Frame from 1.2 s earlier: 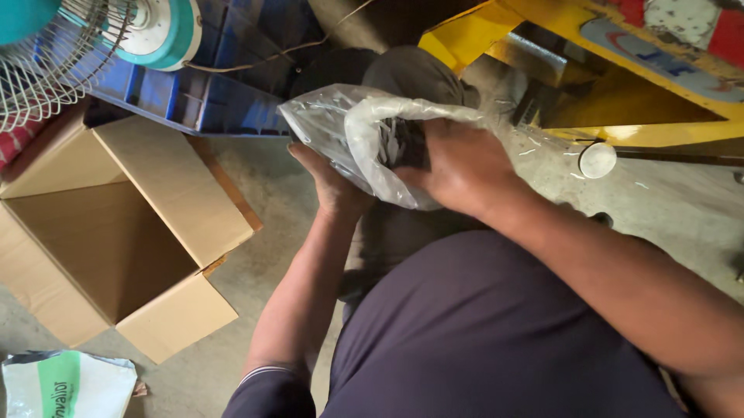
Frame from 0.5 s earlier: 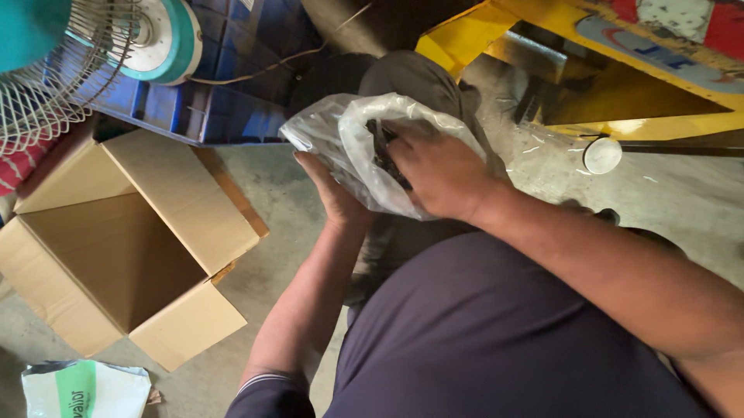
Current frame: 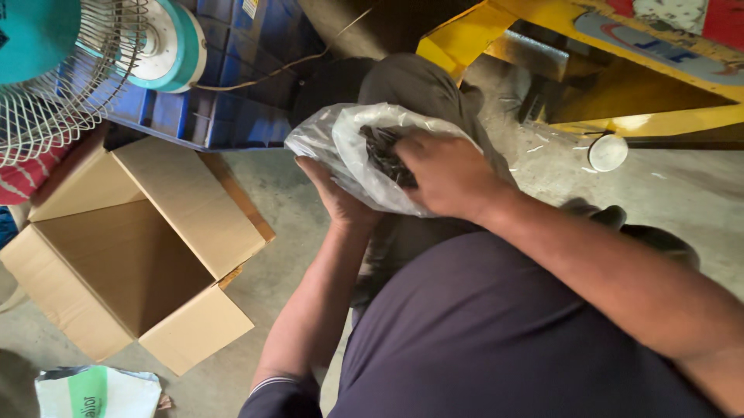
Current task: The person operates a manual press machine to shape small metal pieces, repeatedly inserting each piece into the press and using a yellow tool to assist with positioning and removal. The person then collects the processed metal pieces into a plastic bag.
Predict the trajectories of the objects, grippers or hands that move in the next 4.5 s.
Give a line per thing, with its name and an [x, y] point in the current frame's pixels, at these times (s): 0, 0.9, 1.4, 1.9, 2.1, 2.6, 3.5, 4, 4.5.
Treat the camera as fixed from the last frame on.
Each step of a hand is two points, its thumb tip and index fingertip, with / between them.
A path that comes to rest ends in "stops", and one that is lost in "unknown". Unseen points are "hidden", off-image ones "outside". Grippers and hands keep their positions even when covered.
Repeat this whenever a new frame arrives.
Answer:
clear plastic bag of metal pieces: [378, 158] [378, 154] [374, 159] [377, 148] [380, 145] stops
handful of thin metal strips: hidden hidden hidden [418, 139] [436, 121] [458, 95] outside outside outside
left hand: [297, 162]/[348, 121] [299, 153]/[347, 113] [300, 150]/[351, 113] [303, 149]/[353, 109] [304, 144]/[357, 106] [305, 144]/[366, 102] [306, 137]/[357, 102] [304, 132]/[358, 103] [304, 129]/[352, 102]
right hand: [399, 188]/[402, 147] [405, 196]/[405, 139] [393, 188]/[396, 154] [405, 159]/[411, 121] [418, 138]/[422, 114] [446, 98]/[447, 94] outside outside outside

